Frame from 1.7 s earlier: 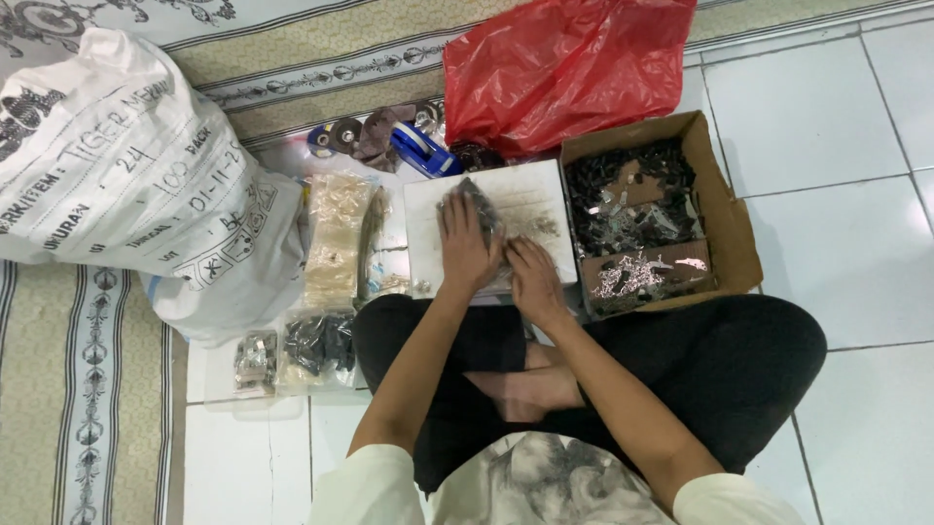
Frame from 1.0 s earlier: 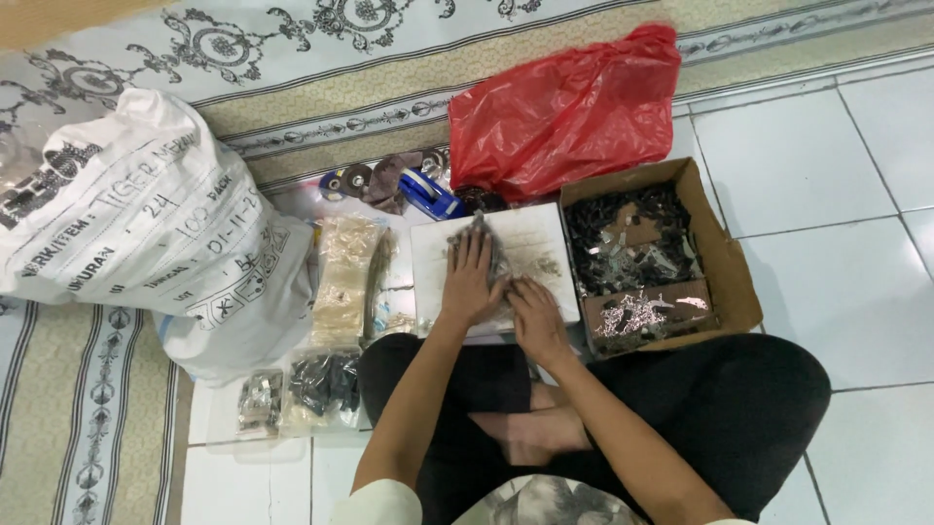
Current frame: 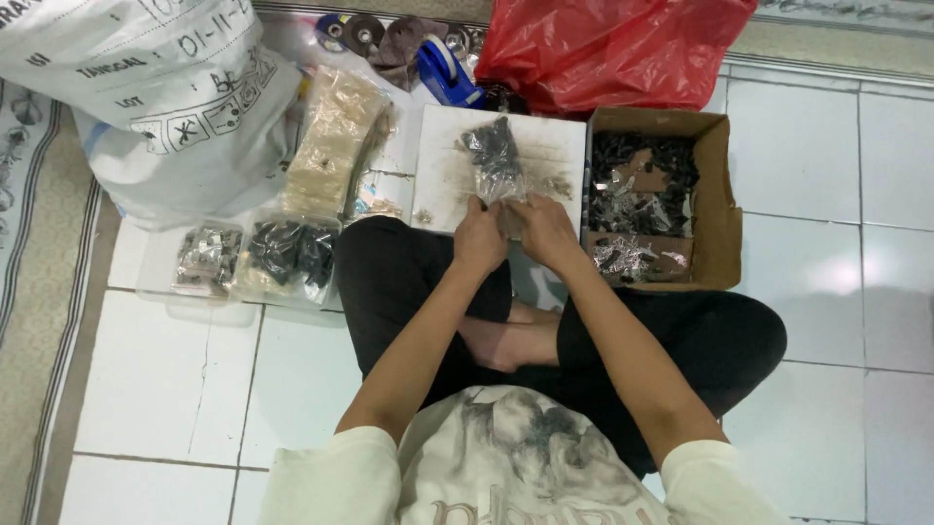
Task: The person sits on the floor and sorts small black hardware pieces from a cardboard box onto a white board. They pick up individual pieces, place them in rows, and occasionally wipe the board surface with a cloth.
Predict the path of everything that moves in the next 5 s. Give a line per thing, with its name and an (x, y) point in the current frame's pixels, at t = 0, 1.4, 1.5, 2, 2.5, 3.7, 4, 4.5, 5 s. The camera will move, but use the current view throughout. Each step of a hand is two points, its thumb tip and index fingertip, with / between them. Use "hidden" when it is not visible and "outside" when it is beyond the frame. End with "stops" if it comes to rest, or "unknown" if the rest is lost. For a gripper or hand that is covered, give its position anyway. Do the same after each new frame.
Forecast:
left hand: (499, 235)/(497, 206) (480, 210)/(479, 203) (479, 213)/(477, 203) (480, 212)/(482, 199) (477, 197)/(475, 190) (535, 222)/(507, 182) stops
right hand: (526, 218)/(506, 206) (516, 211)/(514, 203) (518, 211)/(512, 204) (512, 198)/(512, 202) (506, 183)/(511, 189) (468, 82)/(471, 84) (464, 86)/(466, 89) (480, 92)/(483, 95) (481, 102)/(491, 87)

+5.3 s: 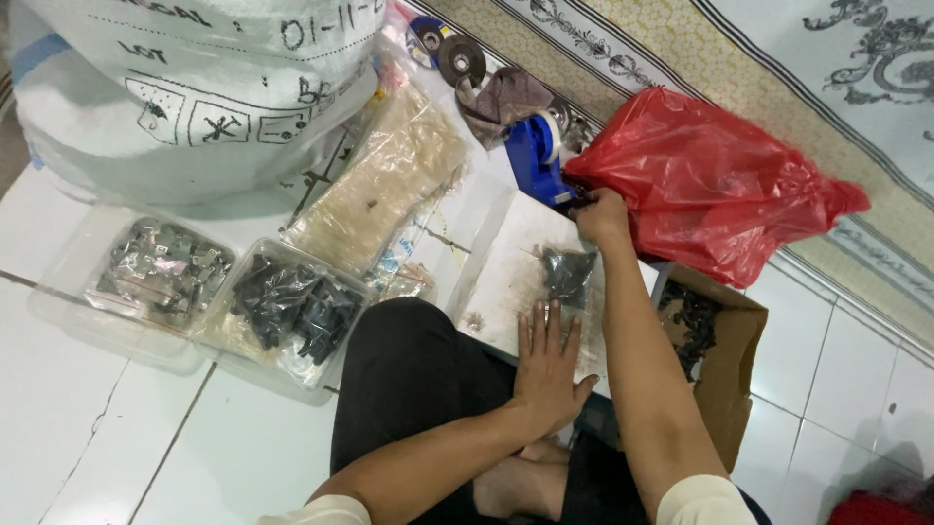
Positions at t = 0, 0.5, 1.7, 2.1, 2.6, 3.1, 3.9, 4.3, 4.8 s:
clear bag of black pieces: (566, 277) (568, 277) (571, 276) (570, 283) (584, 334) (613, 367) (596, 346) (611, 352) (602, 351)
strip of clear tape: (575, 209) (591, 299) (581, 299) hidden hidden hidden hidden hidden hidden
left hand: (595, 375)/(578, 318) (598, 375)/(579, 323) (589, 371)/(574, 321) (557, 330)/(561, 314) (588, 317)/(584, 300) (610, 363)/(604, 348) (581, 326)/(570, 310) (600, 366)/(618, 331) (591, 352)/(590, 307)
right hand: (573, 212)/(585, 198) (593, 301)/(595, 293) (578, 296)/(620, 289) (615, 309)/(619, 293) (629, 323)/(606, 306) (628, 360)/(636, 329) (621, 334)/(618, 331) (604, 360)/(622, 325) (608, 345)/(636, 315)

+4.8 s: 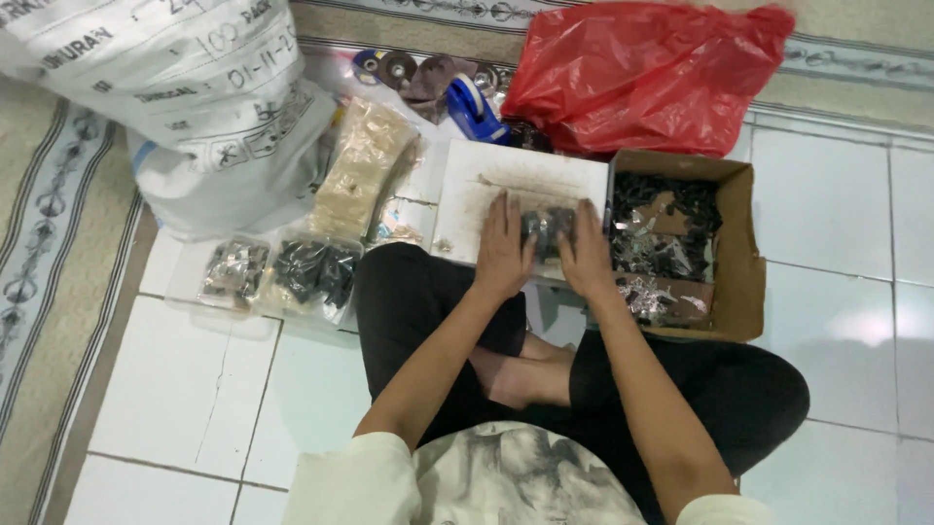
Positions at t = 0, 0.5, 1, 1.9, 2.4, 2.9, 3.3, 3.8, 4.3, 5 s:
clear bag of black pieces: (546, 233) (523, 239) (318, 274) (337, 265) (331, 274) stops
left hand: (532, 235)/(517, 197) (492, 236)/(494, 227) (302, 299)/(298, 294) (354, 285)/(323, 260) (426, 286)/(414, 260) (446, 310)/(417, 272) (534, 342)/(531, 307) (664, 212)/(652, 185) (659, 222)/(641, 190) (652, 212)/(637, 195)
right hand: (560, 232)/(577, 199) (542, 221)/(547, 218) (335, 243)/(334, 237) (360, 304)/(368, 265) (428, 334)/(430, 297) (511, 364)/(516, 336) (674, 301)/(669, 304) (640, 283)/(638, 288) (653, 261)/(649, 272) (667, 259)/(674, 256)

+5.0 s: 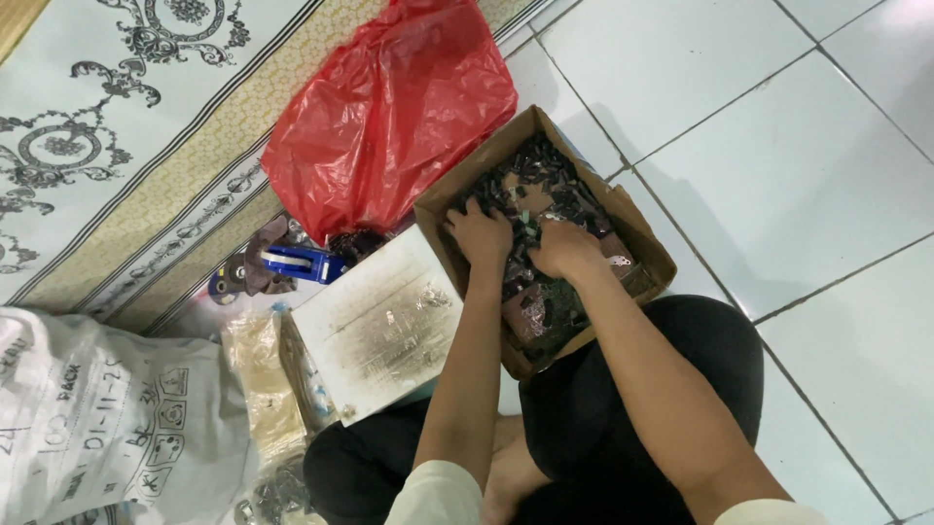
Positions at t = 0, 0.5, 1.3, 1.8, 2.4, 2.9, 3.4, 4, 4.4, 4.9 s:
small black hardware piece: hidden hidden hidden hidden hidden hidden (513, 251) (484, 308) (467, 348) (454, 340)
small black hardware piece: hidden hidden hidden hidden hidden hidden (500, 259) (468, 331) (435, 398) (412, 373)
left hand: (491, 209)/(471, 201) (513, 206)/(490, 178) (545, 200)/(532, 185) (504, 224)/(498, 207) (515, 230)/(507, 214) (501, 229)/(502, 220) (505, 257)/(500, 244) (469, 328)/(469, 318) (440, 389)/(440, 384) (415, 376)/(412, 364)
right hand: (531, 249)/(547, 228) (531, 242)/(545, 226) (531, 240)/(546, 236) (548, 235)/(554, 211) (543, 229)/(556, 208) (531, 223)/(530, 213) (515, 251)/(517, 251) (483, 310)/(483, 314) (463, 345)/(469, 357) (446, 337)/(452, 335)

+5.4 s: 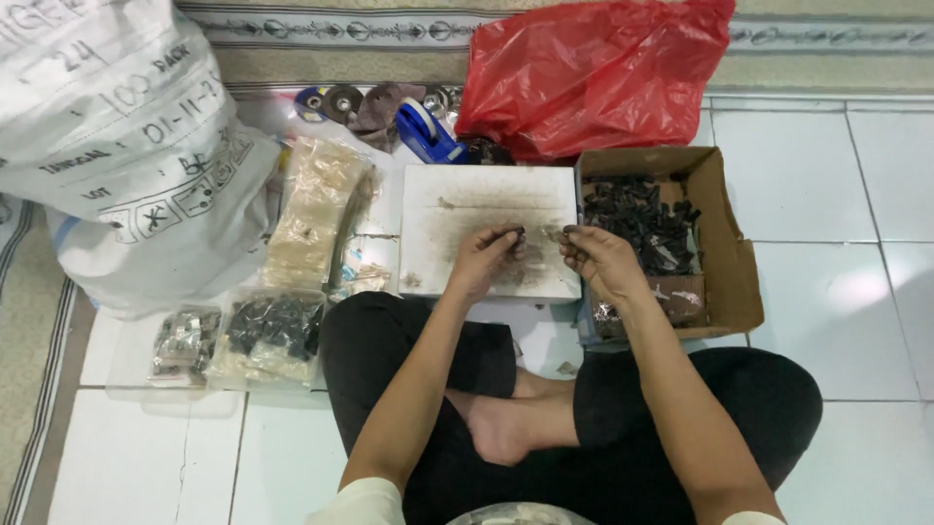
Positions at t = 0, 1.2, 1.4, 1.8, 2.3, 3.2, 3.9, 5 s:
small black hardware piece: (569, 230) (555, 239) (554, 239) (556, 242) (555, 240) (564, 194) (551, 186) (555, 183)
small black hardware piece: (518, 230) (539, 236) (540, 236) (540, 239) (535, 240) (529, 237) (539, 242) (556, 244)
left hand: (520, 234)/(523, 227) (547, 240)/(547, 230) (545, 239)/(545, 230) (545, 241)/(546, 233) (544, 236)/(545, 231) (540, 241)/(539, 216) (546, 245)/(549, 229) (561, 244)/(571, 237)
right hand: (570, 237)/(566, 229) (555, 236)/(552, 239) (554, 236)/(550, 239) (557, 240)/(552, 244) (555, 235)/(549, 240) (562, 190)/(562, 186) (543, 190)/(541, 178) (640, 262)/(639, 244)

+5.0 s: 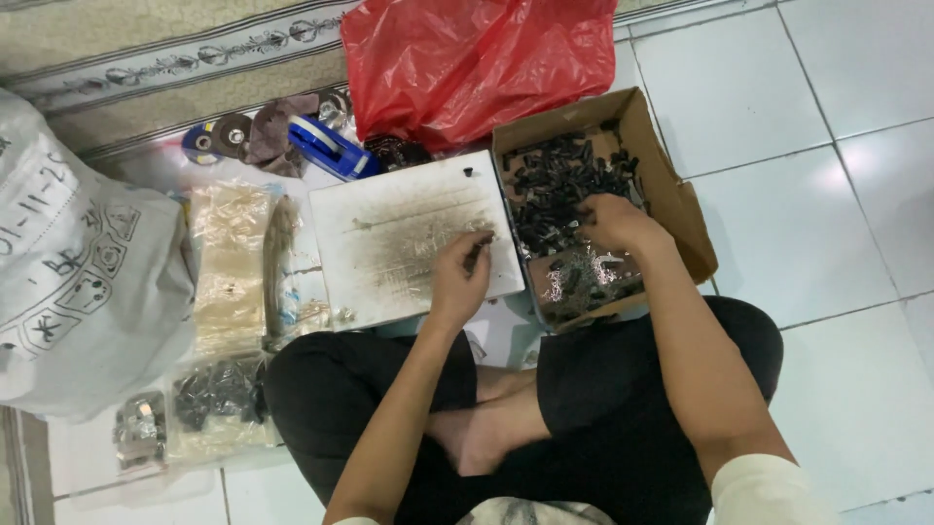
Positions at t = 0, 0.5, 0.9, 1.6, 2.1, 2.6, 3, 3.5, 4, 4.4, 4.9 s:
small black hardware piece: hidden hidden (578, 175) (453, 295) (449, 302) (446, 308) (443, 314) (440, 257) (447, 234) (454, 234) (456, 237)
small black hardware piece: hidden hidden (598, 171) (463, 293) (460, 302) (456, 311) (453, 318) (461, 252) (467, 232) stops
left hand: (484, 244)/(494, 232) (575, 195)/(575, 184) (576, 172)/(580, 171) (451, 294)/(451, 289) (471, 297)/(476, 290) (457, 301)/(462, 298) (442, 315)/(444, 308) (440, 263)/(439, 253) (444, 235)/(446, 227) (451, 234)/(454, 227) (452, 236)/(457, 230)
right hand: (580, 235)/(578, 213) (600, 201)/(599, 186) (599, 180)/(597, 169) (458, 290)/(464, 297) (474, 291)/(471, 293) (468, 301)/(466, 304) (454, 313)/(453, 322) (461, 265)/(464, 250) (471, 232)/(468, 223) stops

